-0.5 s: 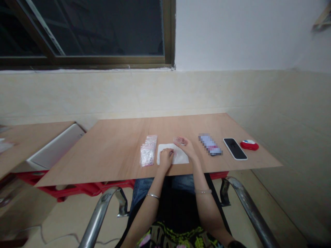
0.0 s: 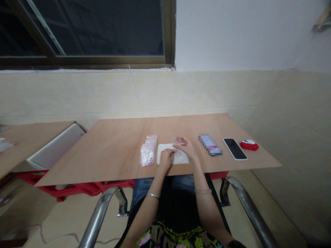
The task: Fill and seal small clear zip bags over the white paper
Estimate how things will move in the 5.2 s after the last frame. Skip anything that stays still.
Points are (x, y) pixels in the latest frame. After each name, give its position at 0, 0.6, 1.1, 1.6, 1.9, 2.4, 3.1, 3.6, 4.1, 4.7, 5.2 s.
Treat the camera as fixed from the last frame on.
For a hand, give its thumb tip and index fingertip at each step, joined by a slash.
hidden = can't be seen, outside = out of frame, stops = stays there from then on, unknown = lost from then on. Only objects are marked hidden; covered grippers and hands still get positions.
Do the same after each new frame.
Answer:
small dark reddish piece: hidden (171, 152) (162, 149) (174, 143) hidden hidden hidden hidden hidden hidden hidden
small dark reddish piece: hidden hidden (174, 152) (174, 152) (174, 152) (175, 151) (176, 144) hidden hidden hidden hidden
small dark reddish piece: hidden hidden hidden hidden hidden hidden hidden (173, 152) (173, 152) (174, 143) hidden
left hand: (174, 154)/(175, 153) (174, 153)/(173, 151) (168, 147)/(167, 144) (174, 142)/(174, 139) (171, 146)/(172, 143) (175, 152)/(178, 149) (176, 144)/(178, 140) (169, 144)/(169, 140) (173, 153)/(174, 150) (173, 142)/(172, 138) (176, 145)/(177, 145)
right hand: (174, 146)/(177, 138) (175, 146)/(177, 138) (175, 146)/(177, 138) (174, 147)/(175, 140) (176, 145)/(178, 138) (181, 141)/(183, 137) (175, 148)/(176, 140) (176, 146)/(177, 139) (177, 143)/(178, 142) (173, 147)/(176, 140) (173, 147)/(177, 141)

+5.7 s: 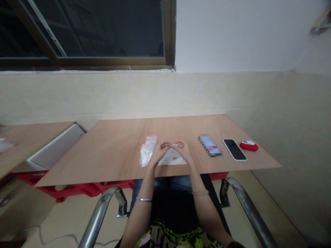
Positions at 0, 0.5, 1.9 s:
left hand: (171, 147)/(172, 144) (171, 144)/(174, 146) (166, 142)/(167, 144)

